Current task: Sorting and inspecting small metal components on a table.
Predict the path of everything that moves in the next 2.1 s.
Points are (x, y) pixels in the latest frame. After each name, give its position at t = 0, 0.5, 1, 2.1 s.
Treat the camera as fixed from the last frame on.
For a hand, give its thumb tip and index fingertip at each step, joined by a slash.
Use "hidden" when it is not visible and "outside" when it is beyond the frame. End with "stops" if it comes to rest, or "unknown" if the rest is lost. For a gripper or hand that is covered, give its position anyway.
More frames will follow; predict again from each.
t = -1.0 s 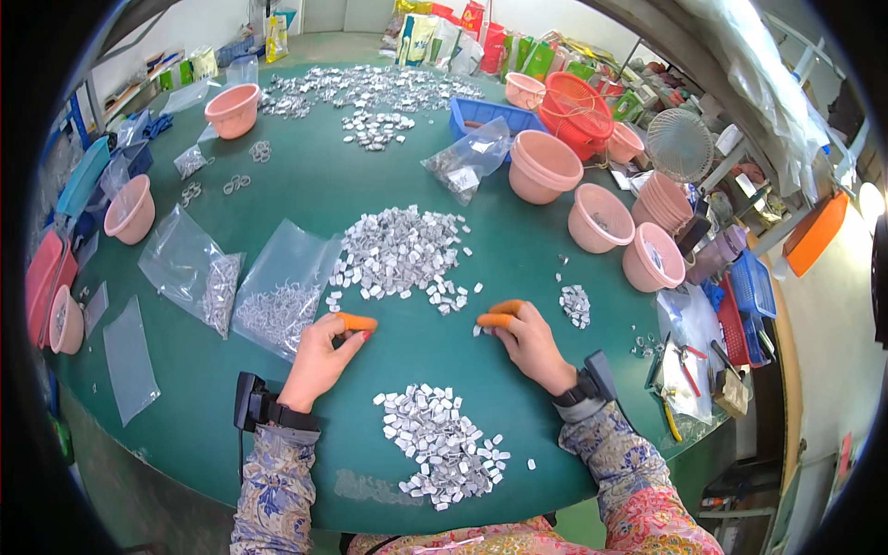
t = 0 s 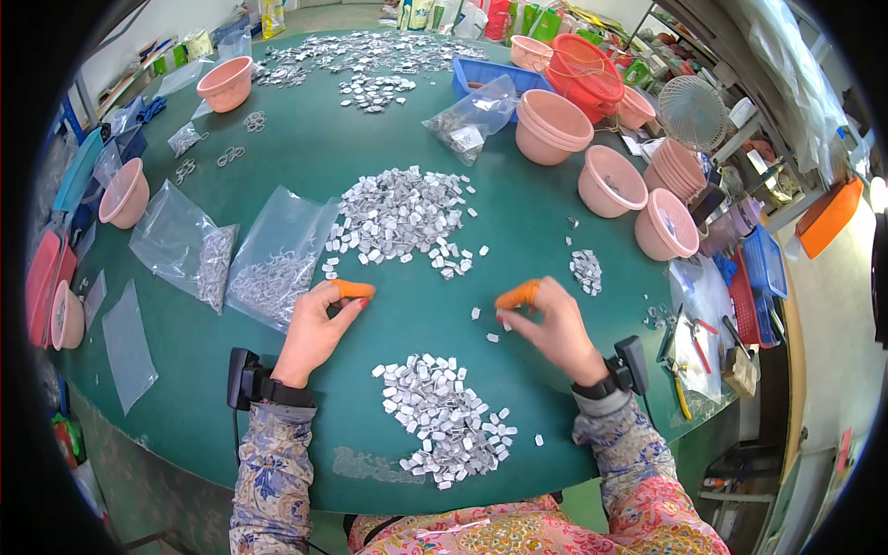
small silver metal piece: (505, 323) (516, 304) (518, 303) hidden
right hand: (505, 323)/(500, 308) (547, 362)/(508, 351) (548, 324)/(522, 298) (500, 271)/(485, 254)

